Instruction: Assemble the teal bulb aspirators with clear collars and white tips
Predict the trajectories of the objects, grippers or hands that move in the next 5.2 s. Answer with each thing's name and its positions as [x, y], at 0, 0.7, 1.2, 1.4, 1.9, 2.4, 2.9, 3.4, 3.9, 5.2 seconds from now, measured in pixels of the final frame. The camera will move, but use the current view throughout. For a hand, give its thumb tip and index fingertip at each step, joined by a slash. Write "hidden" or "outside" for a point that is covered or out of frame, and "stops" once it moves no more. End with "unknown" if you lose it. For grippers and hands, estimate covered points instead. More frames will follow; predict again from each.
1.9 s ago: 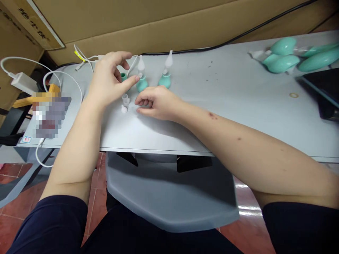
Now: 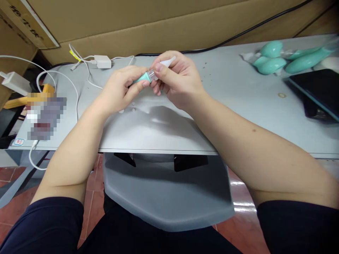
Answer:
teal bulb: [142, 80] [135, 79] [141, 81] [144, 81] stops
white nozzle tip: [165, 65] [165, 69] [152, 83] [153, 80] [156, 75] [152, 76] [152, 88] [148, 107] [148, 111] [148, 111]
clear collar: [152, 75] [151, 82] [143, 93] [144, 92] [145, 84] [141, 82] [137, 75] [141, 79] [144, 83] [144, 83]
left hand: [154, 81]/[153, 89] [147, 81]/[142, 74] [140, 89]/[143, 77] [144, 81]/[144, 71] [153, 91]/[152, 75] [149, 85]/[145, 83] [144, 80]/[142, 66] [146, 84]/[139, 78] [152, 85]/[140, 80] [154, 81]/[138, 80]
right hand: [149, 63]/[155, 67] [140, 73]/[155, 75] [133, 91]/[142, 89] [134, 89]/[142, 87] [135, 82]/[150, 77] [137, 80]/[146, 80] [144, 91]/[146, 90] [144, 111]/[145, 107] [137, 86]/[147, 85] [136, 81]/[146, 79]

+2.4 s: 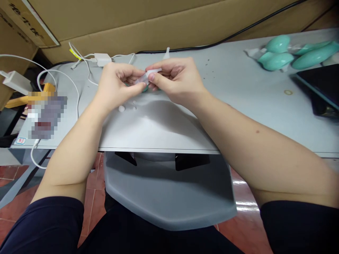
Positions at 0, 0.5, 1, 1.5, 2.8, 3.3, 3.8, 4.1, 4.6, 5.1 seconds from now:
white nozzle tip: [153, 73] [153, 86] [148, 106] [149, 110] stops
clear collar: [142, 80] [137, 72] [142, 76] [145, 80] [146, 80] [145, 82] [146, 86] [146, 86] [145, 86] [143, 87]
left hand: [150, 83]/[145, 81] [145, 77]/[142, 63] [147, 82]/[139, 75] [153, 83]/[141, 78] [155, 79]/[139, 77] [156, 80]/[139, 79] [154, 86]/[141, 84] [156, 84]/[141, 83] [152, 85]/[141, 82] [150, 85]/[140, 83]
right hand: [138, 78]/[147, 77] [144, 90]/[147, 88] [144, 109]/[146, 106] [138, 84]/[148, 83] [136, 78]/[147, 77] [147, 80]/[149, 83] [139, 79]/[153, 86] [140, 83]/[153, 86] [136, 84]/[150, 83] [144, 88]/[152, 86]

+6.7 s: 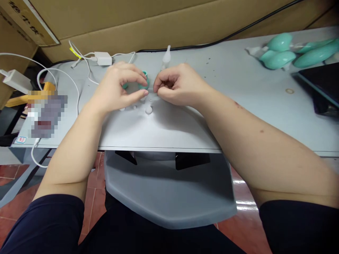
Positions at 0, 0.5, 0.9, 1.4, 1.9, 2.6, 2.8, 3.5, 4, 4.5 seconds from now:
white nozzle tip: [149, 109] [149, 107] [146, 78] [148, 79] [149, 79] [149, 74] [148, 74] [147, 73] [148, 75] [145, 72]
left hand: [147, 94]/[146, 92] [149, 103]/[147, 105] [150, 69]/[137, 73] [148, 78]/[144, 77] [148, 80]/[143, 79] [147, 75]/[145, 75] [148, 74]/[144, 76] [147, 74]/[142, 75] [149, 77]/[140, 76] [148, 73]/[141, 71]
right hand: [158, 92]/[156, 95] [159, 87]/[155, 90] [142, 85]/[148, 80] [143, 83]/[150, 76] [144, 82]/[150, 78] [144, 74]/[148, 71] [144, 74]/[147, 71] [145, 70]/[150, 67] [146, 71]/[149, 71] [146, 78]/[150, 77]

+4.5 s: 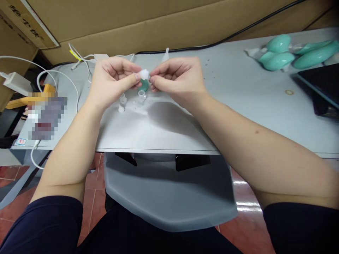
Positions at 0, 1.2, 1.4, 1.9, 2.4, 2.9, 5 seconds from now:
teal bulb: hidden hidden [158, 85] [161, 83] [144, 76] [140, 82] [165, 86]
white nozzle tip: [144, 74] [142, 106] stops
white nozzle tip: [166, 55] [166, 55] [166, 55] [166, 60] [177, 56] [171, 64] [166, 67]
clear collar: hidden hidden hidden [164, 70] [162, 66] [156, 74] [154, 73]
small clear insert: [150, 79] [150, 108] stops
left hand: [147, 75]/[140, 73] [125, 77]/[128, 81] [115, 67]/[117, 71] [162, 101]/[157, 87] [157, 79]/[154, 67] [156, 83]/[148, 86] [159, 78]/[153, 87]
right hand: [145, 79]/[149, 78] [161, 92]/[158, 96] [159, 83]/[160, 86] [155, 73]/[166, 72] [154, 70]/[160, 62] [149, 64]/[156, 70] [157, 70]/[156, 69]

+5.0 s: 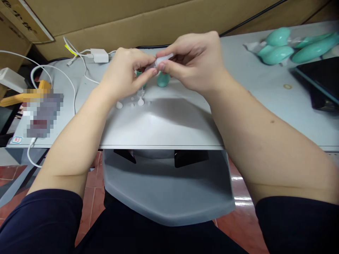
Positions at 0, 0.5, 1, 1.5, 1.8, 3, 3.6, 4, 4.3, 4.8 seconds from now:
white nozzle tip: [164, 59] [174, 42] [163, 104] stops
clear collar: [153, 67] [146, 55] [147, 61] [157, 67] [157, 68] [157, 67] [158, 65] [156, 71] [157, 71] [156, 69]
left hand: [157, 73]/[151, 82] [163, 60]/[146, 74] [149, 65]/[146, 66] [165, 65]/[152, 66] [164, 65]/[152, 68] [166, 64]/[149, 67] [170, 58]/[151, 63] [164, 69]/[149, 73] [168, 69]/[149, 71] [168, 66]/[151, 69]
right hand: [156, 64]/[154, 62] [158, 48]/[164, 45] [165, 109]/[160, 107] [151, 64]/[156, 64] [153, 60]/[159, 65] [149, 61]/[157, 64] [159, 61]/[161, 66] [161, 66]/[162, 71] [160, 70]/[165, 70] [165, 59]/[177, 61]

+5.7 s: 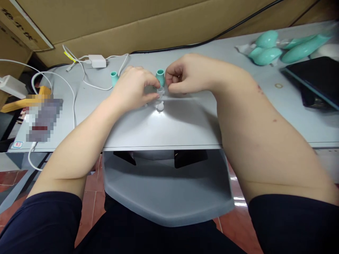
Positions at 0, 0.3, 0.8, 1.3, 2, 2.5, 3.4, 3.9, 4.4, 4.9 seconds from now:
white nozzle tip: [160, 106] [160, 106] [163, 88] [153, 62] [154, 65] [154, 62] [153, 59] [158, 95] [160, 105] [159, 106]
left hand: [157, 95]/[159, 92] [162, 97]/[165, 93] [165, 91]/[166, 91] [152, 54]/[146, 58] [158, 61]/[147, 55] [156, 66]/[148, 55] [152, 53]/[144, 56] [154, 97]/[162, 88] [156, 103]/[161, 103] [155, 77]/[151, 83]
right hand: [174, 88]/[172, 90] [181, 68]/[178, 68] [175, 65]/[167, 63] [153, 64]/[156, 57] [154, 68]/[161, 64] [149, 62]/[159, 58] [153, 59]/[155, 56] [175, 93]/[167, 95] [172, 102]/[167, 106] [169, 93]/[170, 96]

